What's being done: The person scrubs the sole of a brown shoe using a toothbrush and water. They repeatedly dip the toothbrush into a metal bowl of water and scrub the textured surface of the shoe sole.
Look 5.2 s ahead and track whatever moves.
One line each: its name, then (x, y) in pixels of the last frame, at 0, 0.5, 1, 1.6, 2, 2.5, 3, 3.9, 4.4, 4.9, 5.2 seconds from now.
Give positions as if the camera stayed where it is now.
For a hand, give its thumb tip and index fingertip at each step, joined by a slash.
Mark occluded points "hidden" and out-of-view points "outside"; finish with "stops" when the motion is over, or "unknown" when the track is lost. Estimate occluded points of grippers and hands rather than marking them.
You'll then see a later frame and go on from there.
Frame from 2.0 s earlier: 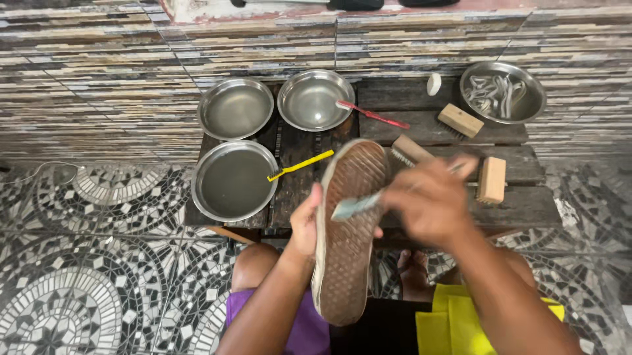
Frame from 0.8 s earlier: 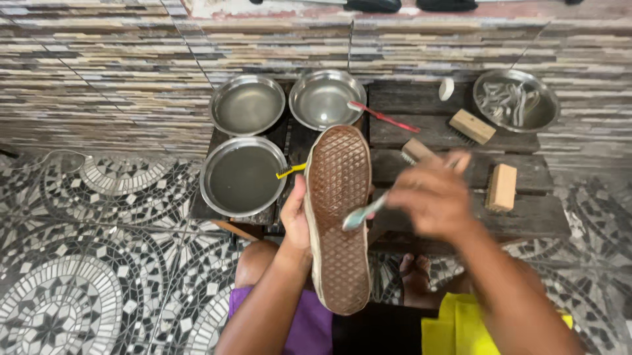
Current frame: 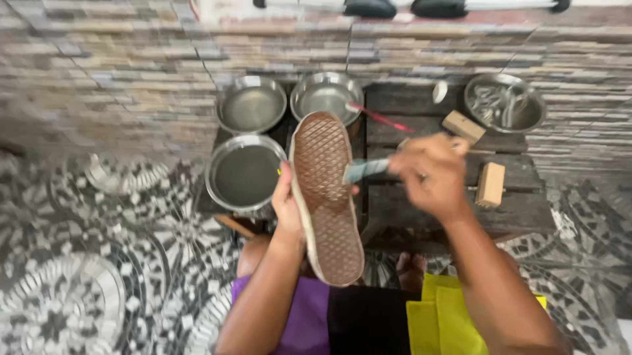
brown-soled sneaker: (327, 198) (261, 294) (268, 303) (271, 300) (270, 300) (271, 301) (269, 302) (271, 300) (273, 300) (268, 292) (265, 294)
teal and white toothbrush: (393, 164) (337, 147) (274, 152) (272, 155) (268, 142) (277, 137) (279, 151) (274, 141) (280, 94) (270, 93) (270, 94)
left hand: (291, 166)/(327, 151) (205, 278)/(264, 240) (217, 293)/(279, 259) (222, 289)/(287, 258) (220, 289)/(285, 258) (220, 288)/(286, 258) (217, 290)/(286, 259) (220, 289)/(291, 260) (224, 285)/(284, 253) stops
right hand: (392, 164)/(391, 165) (345, 148)/(347, 149) (283, 153)/(274, 159) (279, 151)/(271, 162) (273, 141)/(263, 122) (279, 136)/(273, 124) (282, 150)/(274, 149) (281, 138)/(278, 142) (292, 88)/(287, 86) (285, 101)/(268, 87) (280, 92)/(267, 84)

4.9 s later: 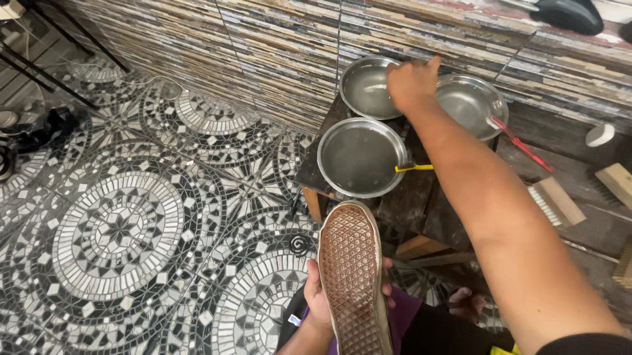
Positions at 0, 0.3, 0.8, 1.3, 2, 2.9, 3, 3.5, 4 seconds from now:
brown-soled sneaker: (354, 286) (351, 287) (350, 289) (350, 289) (346, 288) (355, 285) (362, 288) (485, 198) (496, 214)
teal and white toothbrush: (395, 80) (399, 82) (409, 75) (413, 66) (421, 60) (429, 84) (446, 80) (601, 195) (557, 228)
left hand: (310, 263)/(377, 253) (309, 262)/(374, 251) (309, 261)/(374, 249) (308, 260)/(373, 249) (306, 259)/(372, 249) (319, 256)/(377, 243) (327, 250)/(383, 241) (456, 158)/(504, 162) (480, 182)/(513, 188)
right hand: (409, 93)/(395, 74) (411, 83)/(401, 70) (414, 73)/(414, 81) (433, 84)/(418, 73) (436, 61)/(425, 67) (435, 87)/(423, 89) (446, 78)/(446, 68) (601, 202)/(594, 186) (558, 234)/(556, 224)

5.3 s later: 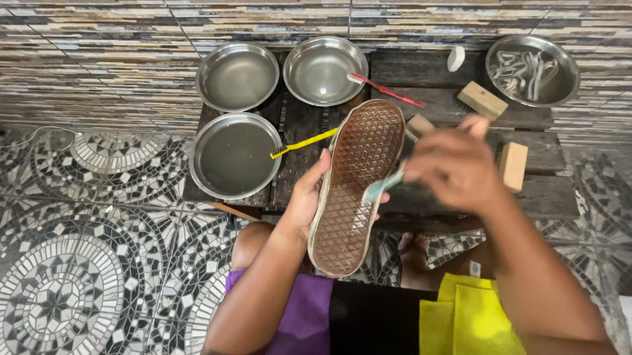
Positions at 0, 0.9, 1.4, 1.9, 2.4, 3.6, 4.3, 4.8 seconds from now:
teal and white toothbrush: (403, 174) (402, 158) (399, 169) (377, 209) (409, 156) (396, 163) (395, 169) (399, 172)
left hand: (328, 157)/(371, 167) (322, 158)/(366, 167) (322, 156)/(363, 168) (321, 154)/(353, 154) (323, 160)/(366, 167) stops
right hand: (415, 168)/(408, 175) (408, 157)/(404, 161) (413, 179)/(403, 173) (385, 204)/(379, 213) (420, 155)/(415, 163) (414, 161)/(404, 167) (412, 163)/(401, 172) (418, 167)/(409, 173)

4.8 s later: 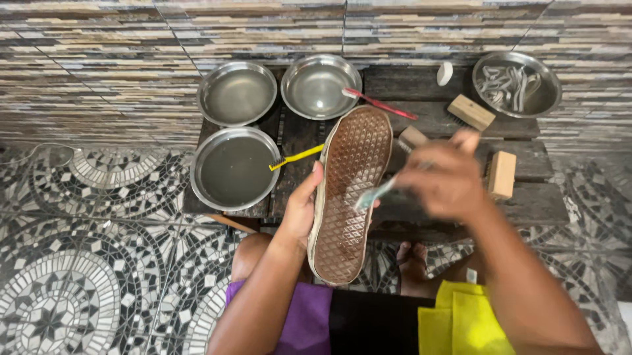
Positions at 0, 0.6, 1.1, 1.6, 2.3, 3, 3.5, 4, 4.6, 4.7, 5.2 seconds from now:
teal and white toothbrush: (394, 181) (409, 170) (396, 183) (392, 192) (398, 189) (381, 191) (392, 190) (394, 187) (377, 235) (389, 199) (380, 192)
left hand: (320, 174)/(360, 178) (322, 173)/(365, 182) (324, 173)/(364, 182) (323, 166)/(351, 165) (320, 172)/(351, 168) (326, 173)/(359, 170) (323, 168)/(349, 167) (325, 166)/(353, 164) (324, 168)/(350, 164) (324, 167)/(353, 163) (328, 170)/(357, 167)
right hand: (412, 176)/(404, 182) (418, 165)/(413, 175) (413, 176)/(401, 190) (409, 191)/(396, 194) (417, 197)/(404, 190) (400, 192)/(388, 193) (414, 186)/(398, 189) (414, 180)/(404, 190) (392, 233)/(375, 241) (415, 202)/(399, 199) (401, 200)/(387, 194)

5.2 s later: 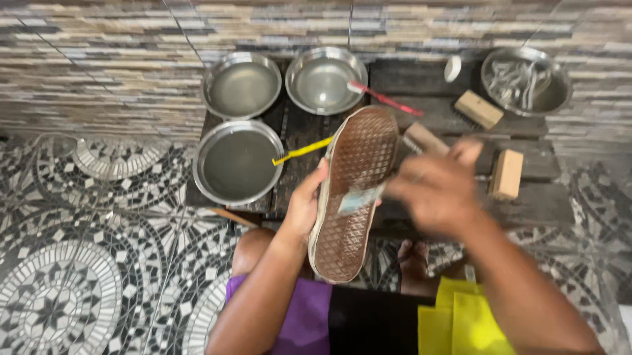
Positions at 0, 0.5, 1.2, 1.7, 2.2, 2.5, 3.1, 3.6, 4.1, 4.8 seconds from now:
teal and white toothbrush: (384, 188) (398, 178) (398, 175) (441, 127) (384, 189) (384, 194) (401, 179) (395, 177) (400, 172) (382, 188)
right hand: (405, 197)/(391, 190) (418, 172)/(404, 181) (413, 169)/(408, 177) (439, 129)/(438, 129) (396, 179)/(383, 191) (394, 190)/(385, 200) (411, 173)/(401, 181) (407, 177)/(397, 184) (409, 166)/(404, 176) (392, 182)/(388, 190)

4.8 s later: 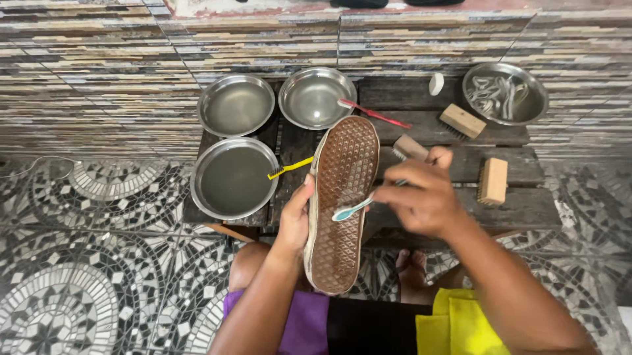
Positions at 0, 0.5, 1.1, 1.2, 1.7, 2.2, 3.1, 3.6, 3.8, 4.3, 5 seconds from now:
brown-soled sneaker: (341, 204) (337, 200) (337, 202) (334, 198) (331, 189) (340, 202) (331, 204) (335, 202) (336, 203) (330, 198) (335, 199)
teal and white toothbrush: (372, 198) (399, 160) (391, 177) (368, 214) (368, 216) (399, 151) (392, 175) (382, 178) (391, 163) (371, 187) (389, 157)
left hand: (327, 180)/(349, 170) (320, 180)/(349, 173) (312, 178)/(340, 170) (309, 176)/(338, 168) (304, 168)/(334, 163) (318, 178)/(348, 171) (306, 179)/(341, 173) (316, 182)/(345, 175) (320, 175)/(345, 170) (308, 171)/(324, 164) (309, 170)/(339, 168)
right hand: (382, 192)/(378, 201) (409, 160)/(405, 162) (399, 175)/(390, 182) (375, 205)/(363, 215) (381, 205)/(374, 219) (399, 152)/(399, 150) (396, 178)/(392, 179) (390, 174)/(383, 179) (394, 162)/(393, 163) (379, 185)/(372, 186) (391, 157)/(386, 159)

